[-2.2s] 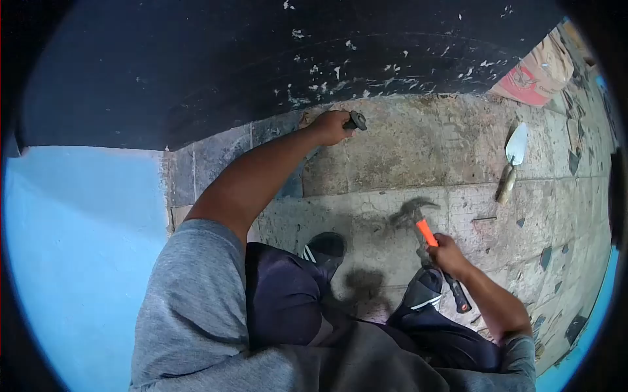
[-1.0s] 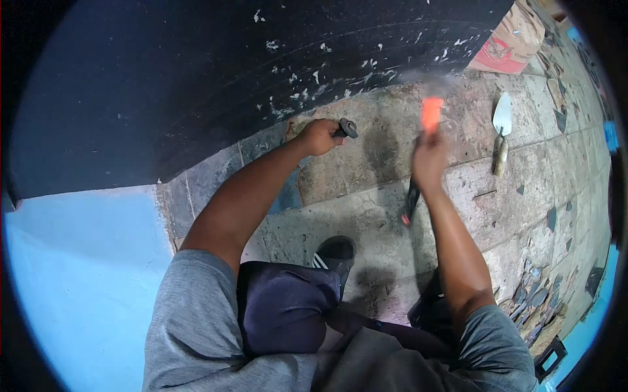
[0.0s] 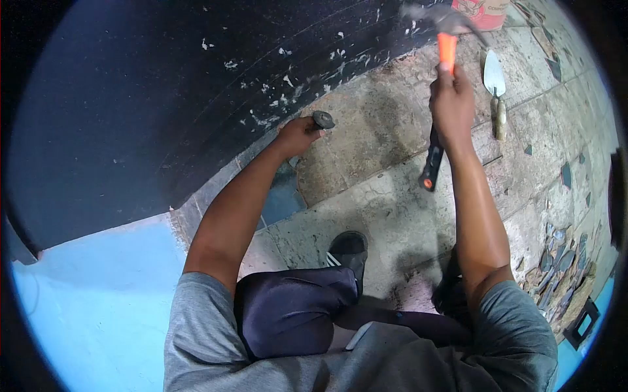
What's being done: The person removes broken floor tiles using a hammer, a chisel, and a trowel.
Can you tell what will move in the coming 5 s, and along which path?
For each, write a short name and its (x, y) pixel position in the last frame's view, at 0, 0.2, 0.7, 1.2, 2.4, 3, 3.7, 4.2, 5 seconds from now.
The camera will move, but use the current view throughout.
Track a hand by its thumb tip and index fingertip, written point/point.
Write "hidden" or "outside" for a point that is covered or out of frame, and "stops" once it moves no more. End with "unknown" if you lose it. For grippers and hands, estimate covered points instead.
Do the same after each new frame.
claw hammer with orange and black handle: (444, 88) (408, 110) (401, 159) (415, 125) (391, 169) (427, 104) (398, 160) (432, 102) (401, 157)
left hand: (323, 134)/(322, 126) (323, 134)/(320, 125) (317, 133)/(316, 122) (323, 134)/(321, 125) (314, 129)/(311, 116) (319, 130)/(316, 119) (323, 135)/(321, 125) (321, 133)/(319, 123) (330, 140)/(329, 131)
right hand: (443, 64)/(435, 75) (408, 88)/(407, 92) (391, 141)/(396, 146) (406, 99)/(408, 110) (383, 148)/(381, 153) (417, 93)/(411, 95) (390, 136)/(391, 145) (435, 84)/(422, 87) (393, 128)/(393, 139)

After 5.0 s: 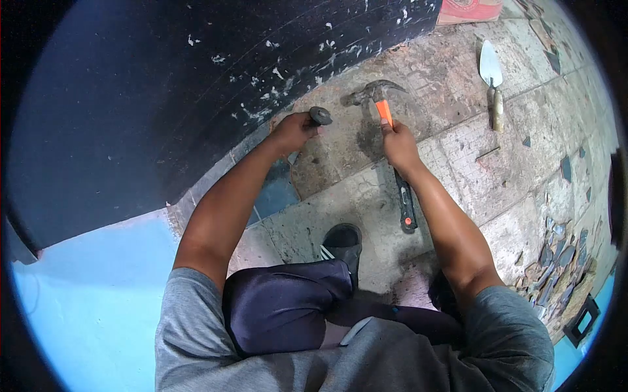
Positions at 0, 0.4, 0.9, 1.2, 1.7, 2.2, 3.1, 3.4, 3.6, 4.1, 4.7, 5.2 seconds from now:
claw hammer with orange and black handle: (394, 147) (429, 87) (388, 143) (406, 140) (376, 161) (413, 128) (376, 169) (424, 110) (408, 124) (390, 163) (378, 157) (414, 101)
chisel with black hand guard: (310, 122) (304, 119) (317, 132) (320, 131) (290, 160) (305, 148) (306, 149) (308, 151) (306, 149) (309, 147) (303, 147) (304, 147)
left hand: (321, 131)/(321, 122) (318, 126)/(314, 118) (328, 137)/(328, 126) (330, 137)/(329, 129) (293, 168)/(291, 158) (319, 150)/(316, 142) (318, 156)/(316, 146) (318, 160)/(317, 149) (316, 156)/(315, 145) (321, 150)/(321, 141) (315, 150)/(311, 143) (314, 150)/(311, 143)
right hand: (385, 118)/(385, 130) (428, 64)/(416, 82) (376, 118)/(378, 127) (401, 113)/(394, 126) (363, 146)/(367, 154) (402, 104)/(400, 117) (364, 148)/(367, 155) (424, 78)/(416, 96) (403, 108)/(398, 118) (376, 141)/(378, 151) (363, 133)/(368, 144) (411, 71)/(402, 88)

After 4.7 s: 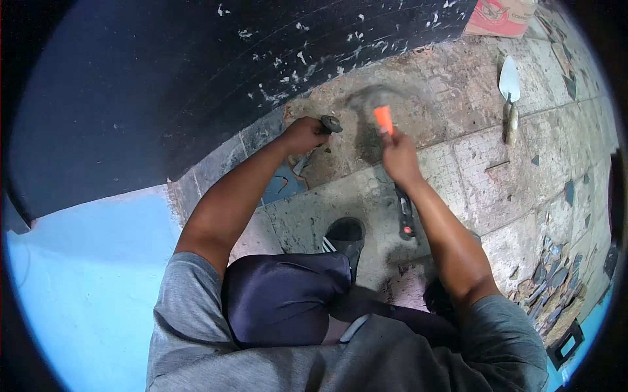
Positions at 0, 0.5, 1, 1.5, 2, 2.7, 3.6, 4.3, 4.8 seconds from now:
claw hammer with orange and black handle: (394, 155) (412, 98) (393, 152) (398, 146) (397, 149) (389, 151) (452, 137) (485, 127) (432, 128)
chisel with black hand guard: (318, 135) (318, 136) (320, 137) (322, 136) (321, 136) (318, 148) (311, 129) (317, 107) (324, 108)
left hand: (329, 140)/(326, 133) (328, 140)/(325, 132) (330, 143)/(327, 136) (330, 143)/(326, 133) (334, 141)/(325, 132) (323, 156)/(315, 148) (320, 134)/(323, 123) (330, 116)/(325, 106) (335, 117)/(328, 107)
right hand: (383, 129)/(384, 140) (441, 74)/(429, 90) (386, 137)/(388, 146) (369, 126)/(377, 138) (381, 122)/(389, 130) (370, 136)/(372, 147) (416, 110)/(413, 126) (423, 106)/(421, 124) (390, 112)/(391, 122)

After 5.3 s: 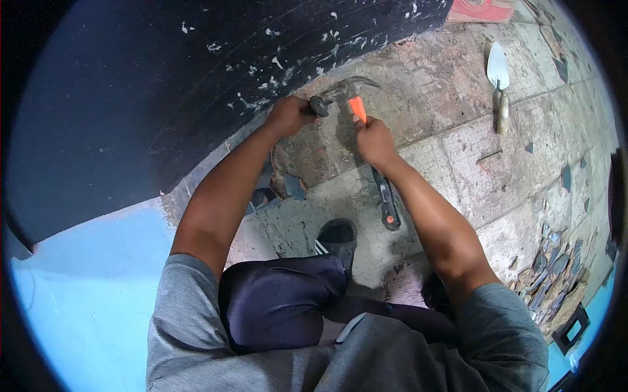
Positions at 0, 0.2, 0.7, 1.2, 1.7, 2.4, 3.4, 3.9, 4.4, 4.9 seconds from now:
claw hammer with orange and black handle: (369, 143) (382, 147) (376, 141) (440, 96) (374, 158) (437, 105) (436, 120) stops
chisel with black hand guard: (306, 111) (305, 110) (309, 110) (310, 111) (295, 130) (388, 187) outside (247, 381) (263, 380) (262, 357)
pointed trowel with wooden handle: (499, 86) (499, 86) (499, 86) (499, 86) (499, 86) (499, 86) (462, 75) (270, 241) (274, 197) (260, 242)
large dark tile shard: hidden hidden hidden hidden hidden (264, 162) (264, 162) (264, 162) (270, 148) (334, 93)
left hand: (316, 121)/(309, 113) (317, 121)/(309, 114) (317, 120)/(311, 112) (315, 121)/(310, 111) (296, 137)/(295, 129) (399, 200)/(391, 189) outside (275, 383)/(258, 357) (300, 382)/(282, 361) (294, 360)/(286, 331)
right hand: (358, 117)/(360, 127) (371, 121)/(372, 132) (365, 114)/(369, 125) (449, 67)/(440, 80) (361, 136)/(365, 145) (416, 102)/(425, 108) (486, 90)/(484, 88) (292, 236)/(294, 231) (292, 208)/(295, 213) (279, 240)/(284, 242)

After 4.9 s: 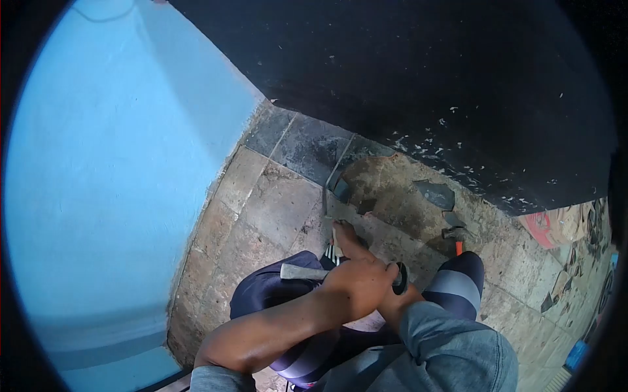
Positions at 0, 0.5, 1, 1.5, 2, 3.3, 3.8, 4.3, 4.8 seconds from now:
chisel with black hand guard: (343, 275) (348, 269) (348, 269) (366, 263) (365, 258) (385, 249) (385, 249) (389, 249) (370, 257)
pointed trowel with wooden handle: (326, 211) (410, 219) (359, 212) (411, 234) (435, 218) (410, 211) (436, 224) (463, 243) (485, 242)
large dark tile shard: (434, 194) (434, 194) (434, 194) (434, 194) (452, 194) hidden hidden hidden hidden
small squarish dark tile shard: (341, 188) (341, 188) (370, 183) (424, 185) (424, 185) (426, 187) (512, 232) stops
small dark tile chip: (329, 188) (329, 188) (329, 188) (329, 188) hidden hidden hidden (470, 216) (497, 216)
left hand: (372, 288)/(383, 270) (375, 282)/(386, 268) (373, 279)/(383, 264) (382, 277)/(395, 264) (385, 272)/(395, 260) (405, 265)/(411, 254) (403, 262)/(409, 253) (406, 262)/(412, 253) (388, 266)/(391, 257)
right hand: (335, 221)/(333, 225) (404, 226)/(409, 227) (359, 227)/(358, 228) (401, 242)/(407, 241) (429, 222)/(430, 224) (410, 222)/(406, 226) (440, 235)/(436, 237) (472, 246)/(467, 252) (491, 248)/(486, 251)

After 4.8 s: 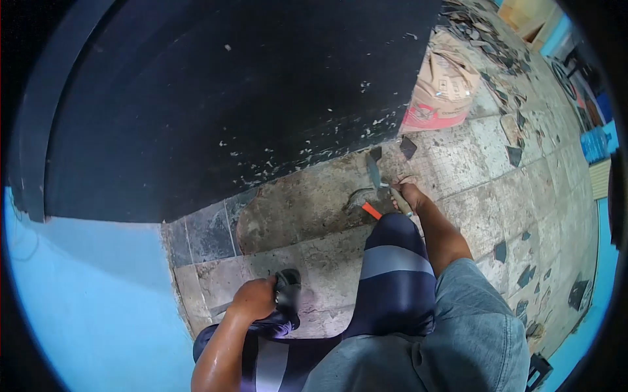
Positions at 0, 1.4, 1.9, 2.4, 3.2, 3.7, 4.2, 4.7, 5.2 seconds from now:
chisel with black hand guard: (250, 299) (271, 283) (282, 265) (282, 273) (296, 261) (270, 221) (251, 211) (283, 204) (286, 211)
pointed trowel with wooden handle: (383, 184) (406, 188) (475, 274) (463, 181) (518, 292) (519, 293) (509, 293) (509, 245) (484, 225)
small squarish dark tile shard: (407, 148) (407, 148) (407, 148) (407, 148) (535, 283) (528, 289) (532, 288) (532, 288) hidden
left hand: (270, 295)/(271, 285) (286, 288)/(281, 279) (291, 273)/(292, 264) (289, 280)/(285, 272) (301, 272)/(305, 262) (278, 229)/(276, 219) (257, 209)/(257, 200) (282, 209)/(287, 205) (289, 218)/(292, 211)
right hand: (392, 184)/(390, 191) (413, 199)/(409, 202) (471, 283)/(468, 281) (459, 190)/(457, 191) (518, 289)/(515, 290) (509, 292)/(512, 293) (505, 300)/(506, 299) (499, 258)/(508, 254) (472, 214)/(489, 210)

